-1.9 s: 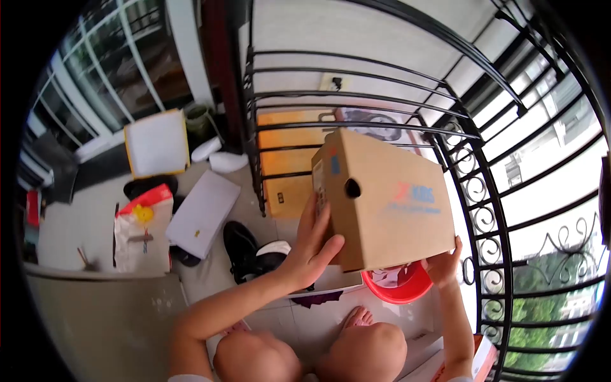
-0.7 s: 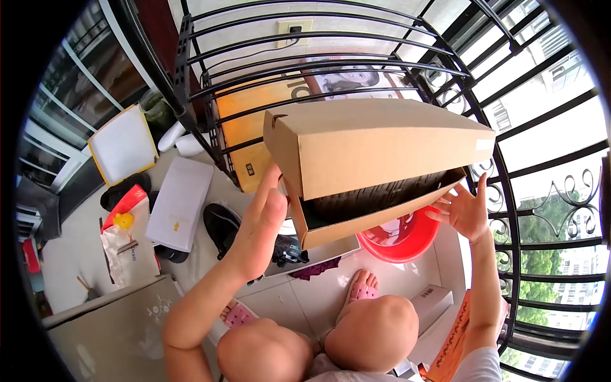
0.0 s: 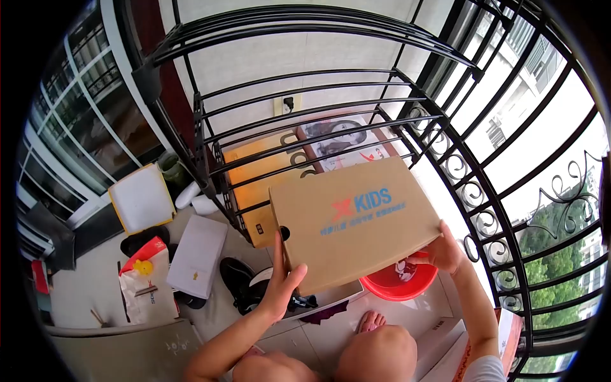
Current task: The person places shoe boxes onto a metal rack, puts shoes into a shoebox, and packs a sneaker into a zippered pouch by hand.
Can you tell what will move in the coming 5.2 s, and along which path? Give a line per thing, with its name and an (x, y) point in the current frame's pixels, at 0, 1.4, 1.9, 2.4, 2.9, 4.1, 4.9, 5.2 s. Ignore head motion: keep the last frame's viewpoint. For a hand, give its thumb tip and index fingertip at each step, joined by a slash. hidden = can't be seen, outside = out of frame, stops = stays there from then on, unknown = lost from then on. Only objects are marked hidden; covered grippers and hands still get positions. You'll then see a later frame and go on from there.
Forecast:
brown KIDS shoebox: (355, 222) (391, 140) (384, 128) (386, 129) (327, 130) stops
orange and white shoebox: (496, 342) (496, 342) (496, 342) (496, 342) (496, 342) (487, 358) (489, 351) (488, 350)
left hand: (304, 265)/(278, 236) (281, 261)/(285, 252) (273, 268)/(277, 261) (277, 276)/(280, 268) (310, 332)/(323, 309) (320, 324)/(330, 316) (315, 325)/(328, 312) (319, 322)/(330, 311)
right hand: (445, 218)/(415, 223) (420, 181)/(403, 183) (403, 154)/(396, 162) (405, 152)/(400, 162) (465, 268)/(463, 256) outside outside outside

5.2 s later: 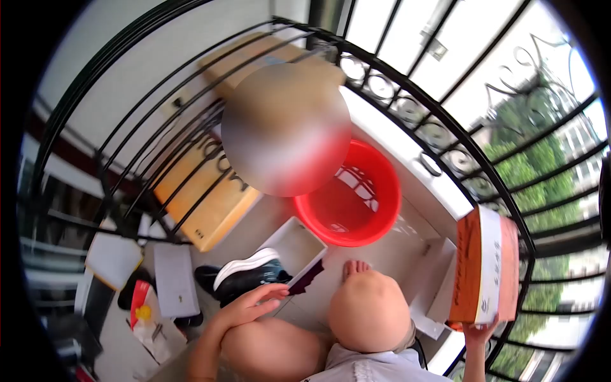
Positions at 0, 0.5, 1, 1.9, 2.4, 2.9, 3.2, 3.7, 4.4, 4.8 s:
orange and white shoebox: (485, 267) (451, 180) (141, 353) (149, 303) (141, 303) (148, 323) (150, 325) (140, 308) (126, 324) (114, 324)
black and teal sneaker: (250, 275) (250, 275) (250, 275) (250, 275) (250, 275) (250, 275) (250, 275) (250, 275) (240, 290) (275, 322)
left hand: (277, 305)/(286, 288) (259, 309)/(253, 281) (206, 361)/(191, 333) (179, 356)/(182, 342) (179, 355)/(170, 359) (208, 342)/(195, 335) (213, 342)/(193, 331) (185, 334)/(165, 344) (172, 322)/(158, 327) (178, 307)/(160, 305)
right hand: (499, 316)/(484, 309) (511, 252)/(512, 228) (349, 200)/(326, 154) (107, 276)/(118, 259) (117, 236)/(136, 233) (214, 285)/(200, 268) (241, 280)/(227, 269) (233, 287)/(213, 262) (238, 285)/(222, 278) (249, 320)/(244, 318)

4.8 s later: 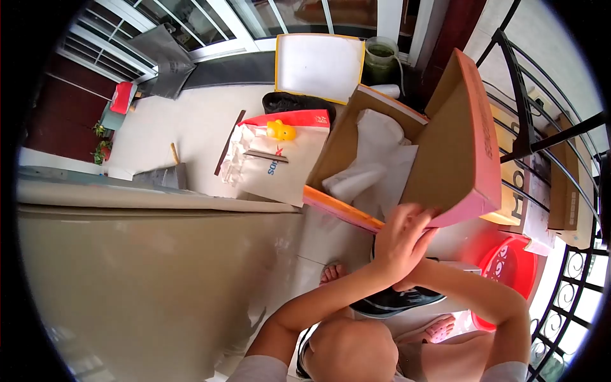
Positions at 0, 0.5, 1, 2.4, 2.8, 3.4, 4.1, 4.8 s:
orange and white shoebox: (401, 153) (418, 150) (384, 155) hidden (411, 205) (409, 162) (414, 161) (400, 143)
black and teal sneaker: (396, 299) (381, 292) (380, 293) hidden (443, 305) (464, 314) (463, 307) (462, 307)
black and teal sneaker: (400, 241) (397, 244) (394, 247) hidden (453, 273) (475, 264) (478, 249) (476, 250)
left hand: (434, 230)/(432, 208) (437, 239)/(442, 215) (344, 177)/(336, 162) unknown
right hand: (392, 278)/(386, 269) (374, 271)/(371, 261) (384, 279)/(390, 273) unknown

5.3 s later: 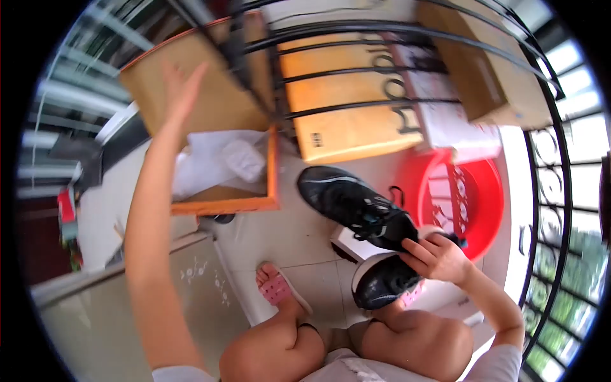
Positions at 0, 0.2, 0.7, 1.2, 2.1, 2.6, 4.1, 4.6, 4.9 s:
black and teal sneaker: (396, 275) (384, 270) (389, 260) stops
black and teal sneaker: (355, 208) (354, 210) (360, 187) stops
pink zippered pouch: hidden hidden hidden hidden (461, 362) (469, 370) (537, 296) (249, 227) (226, 253)
white lidded shoebox: (490, 359) (490, 359) (490, 359) (490, 359) (470, 361) (459, 353) (459, 353) hidden hidden
left hand: (205, 64)/(165, 55) (201, 116)/(189, 105) (216, 148)/(212, 132) (248, 151)/(242, 136) (300, 160)/(291, 143) (303, 171)/(296, 153) (364, 257)/(381, 230) (209, 245)/(239, 224) (219, 271)/(218, 256)
right hand: (418, 260)/(407, 252) (409, 262)/(401, 251) (490, 298)/(502, 282) (457, 357)/(475, 351) (464, 368)/(476, 366) (471, 372)/(470, 373) (553, 301)/(555, 311) (271, 296)/(267, 284) (249, 288)/(228, 266)

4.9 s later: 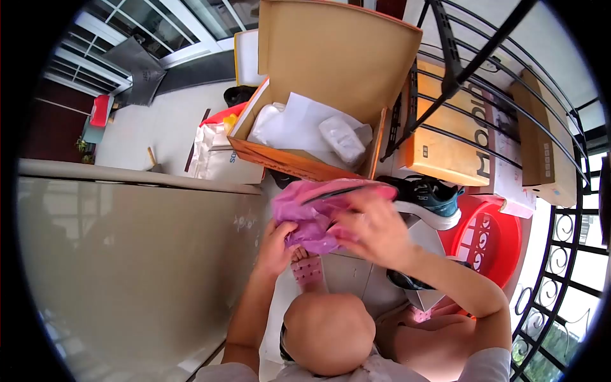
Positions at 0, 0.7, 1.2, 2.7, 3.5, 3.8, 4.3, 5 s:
black and teal sneaker: (422, 199) (422, 199) (422, 199) (422, 199) (422, 199) (415, 197) (399, 239) (346, 241)
pink zippered pouch: (325, 212) (335, 233) (338, 238) (329, 238) (339, 253) (338, 245) (323, 235) (294, 207)
left hand: (299, 228)/(299, 213) (265, 220)/(270, 218) (274, 218)/(274, 213) (332, 246)/(328, 248) (309, 253)/(303, 255) (322, 245)/(311, 249) (327, 240)/(320, 241) (320, 239)/(315, 242)
right hand: (343, 251)/(339, 223) (421, 198)/(417, 200) (383, 206)/(384, 201) (348, 249)/(344, 248) (399, 213)/(402, 208) (435, 208)/(437, 194) (437, 225)/(437, 212) (355, 234)/(357, 223)

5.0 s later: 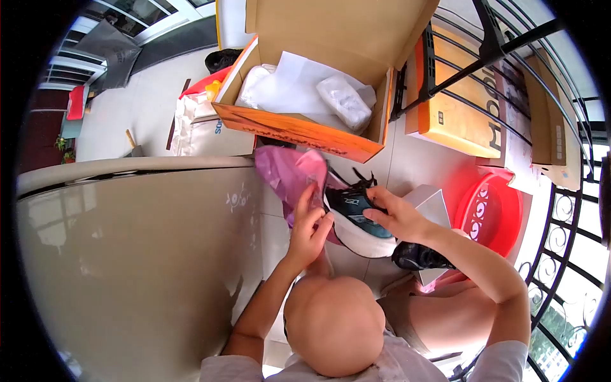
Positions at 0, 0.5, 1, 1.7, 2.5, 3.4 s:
black and teal sneaker: (355, 215) (334, 206) (315, 219) (310, 208) (325, 198) (365, 191)
pink zippered pouch: (296, 180) (291, 180) (284, 176) (288, 181) (307, 188) (360, 191)
left hand: (328, 215)/(321, 219) (315, 226)/(301, 210) (290, 235)/(283, 231) (288, 231)/(288, 235) (291, 191)/(260, 150) (307, 197)/(304, 184)
right hand: (368, 208)/(369, 195) (339, 201)/(342, 195) (331, 210)/(331, 204) (330, 219)/(332, 209) (355, 231)/(361, 227) (459, 268)/(473, 257)

